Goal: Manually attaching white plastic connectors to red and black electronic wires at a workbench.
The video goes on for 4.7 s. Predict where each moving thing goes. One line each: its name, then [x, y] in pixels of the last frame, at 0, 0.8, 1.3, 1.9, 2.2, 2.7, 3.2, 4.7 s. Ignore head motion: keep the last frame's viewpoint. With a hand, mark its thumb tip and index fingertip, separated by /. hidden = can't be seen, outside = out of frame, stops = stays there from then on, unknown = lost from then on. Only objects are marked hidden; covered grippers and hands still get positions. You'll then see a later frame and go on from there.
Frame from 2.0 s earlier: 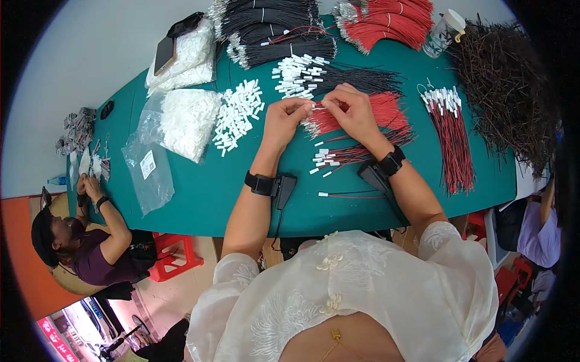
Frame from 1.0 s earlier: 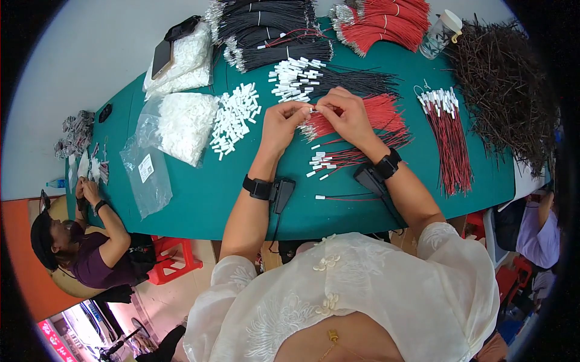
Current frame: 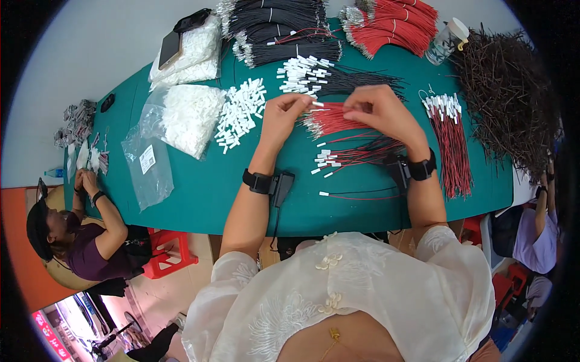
red and black wire pair with white connector: [339, 107] [338, 153] [337, 152] [343, 140] [342, 161] hidden hidden hidden
left hand: [307, 98]/[313, 100] [301, 95]/[305, 99] [300, 94]/[306, 98] [312, 104]/[316, 110] [312, 101]/[316, 107] [309, 100]/[313, 106] [291, 99]/[289, 90] [301, 106]/[301, 98]
right hand: [352, 118]/[351, 110] [349, 153]/[349, 149] [348, 152]/[349, 148] [359, 140]/[356, 133] [353, 166]/[352, 160] [354, 154]/[357, 150] [358, 127]/[358, 122] [327, 97]/[327, 93]

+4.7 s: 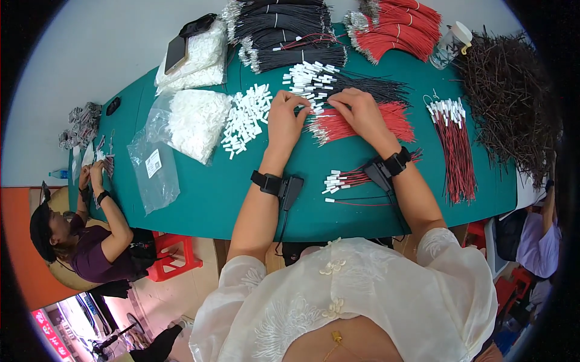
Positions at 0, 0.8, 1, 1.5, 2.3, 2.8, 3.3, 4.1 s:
left hand: [307, 112]/[307, 104] [311, 106]/[312, 101] [312, 107]/[313, 102] [311, 107]/[312, 101] [311, 106]/[313, 101] [311, 105]/[313, 101] [314, 108]/[315, 105] [317, 111]/[318, 107]

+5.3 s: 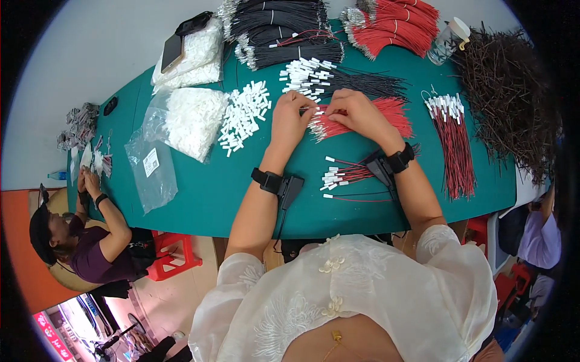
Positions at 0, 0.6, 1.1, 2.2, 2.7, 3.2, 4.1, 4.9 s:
right hand: [331, 117]/[333, 112] [330, 109]/[333, 107] [333, 96]/[335, 93] [333, 101]/[333, 97] [332, 102]/[331, 97] [330, 103]/[331, 99] [329, 104]/[331, 100] [326, 107]/[327, 102]

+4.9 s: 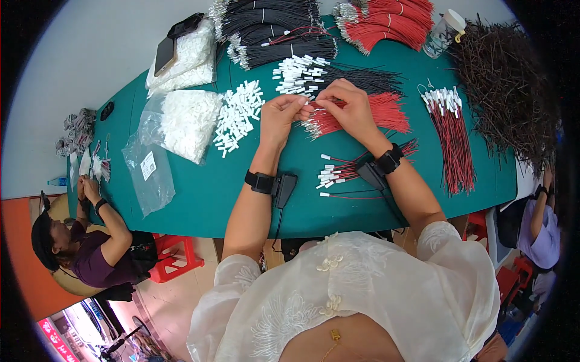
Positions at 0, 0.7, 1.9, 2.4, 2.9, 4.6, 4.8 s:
black wire with white connector: [307, 101] [308, 102] [336, 161] stops
red wire: [314, 101] [312, 103] [351, 163] [351, 163] [351, 163] hidden hidden
red wire: hidden hidden hidden hidden [316, 111] [320, 97] [319, 98]
right hand: [321, 104]/[322, 99] [317, 104]/[319, 103] [332, 100]/[330, 90] [323, 96]/[326, 94] [323, 113]/[324, 109] [329, 96]/[329, 92] [327, 99]/[327, 94]

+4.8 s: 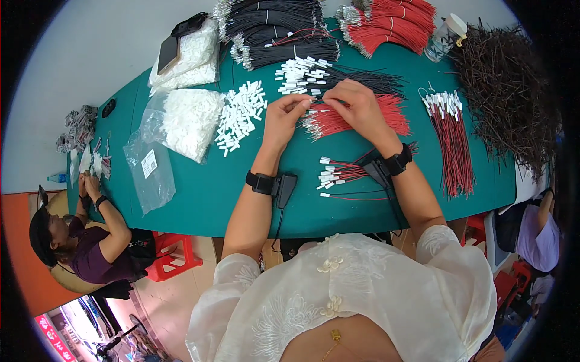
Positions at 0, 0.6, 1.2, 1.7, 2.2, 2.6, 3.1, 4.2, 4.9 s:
black wire with white connector: [313, 100] [314, 102] [315, 104] [315, 105] [314, 100] [330, 110] [333, 165] [333, 165] hidden
red wire: [321, 100] [320, 101] [318, 104] [318, 105] [324, 100] [337, 111] [350, 167] [350, 167] hidden
black wire with white connector: hidden hidden hidden hidden hidden hidden [304, 110] [311, 101] [312, 102]
left hand: [308, 101]/[312, 98] [310, 103]/[311, 98] [310, 104]/[312, 100] [311, 105]/[314, 103] [307, 101]/[310, 97] [293, 96]/[294, 94] [301, 112]/[297, 109] [307, 103]/[308, 97] [309, 104]/[308, 97]
right hand: [329, 100]/[329, 96] [327, 103]/[327, 98] [324, 103]/[325, 100] [323, 105]/[323, 102] [325, 99]/[323, 94] [345, 119]/[344, 110] [328, 121]/[328, 115] [329, 100]/[330, 95] [329, 103]/[330, 100]

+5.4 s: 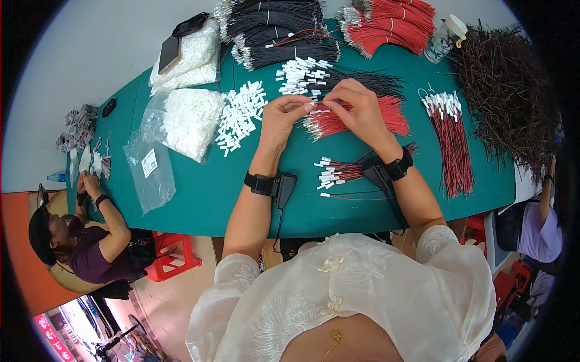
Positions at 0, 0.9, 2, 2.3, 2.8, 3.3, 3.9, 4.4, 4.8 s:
black wire with white connector: [314, 103] [315, 105] [320, 107] [318, 107] [318, 107] [318, 107] [316, 101] [330, 101] [340, 165]
red wire: [321, 102] [322, 104] [323, 106] [322, 107] [321, 107] [322, 107] [324, 101] [341, 102] [360, 160]
left hand: [310, 107]/[309, 99] [312, 107]/[311, 101] [319, 112]/[317, 105] [315, 110]/[314, 104] [316, 109]/[313, 102] [315, 109]/[313, 102] [307, 105]/[308, 99] [302, 100]/[304, 95] [297, 104]/[294, 97]
right hand: [328, 103]/[331, 100] [330, 104]/[332, 100] [327, 105]/[329, 101] [327, 105]/[327, 103] [327, 107]/[326, 104] [328, 106]/[327, 102] [333, 101]/[333, 97] [350, 99]/[350, 96] [354, 127]/[354, 121]

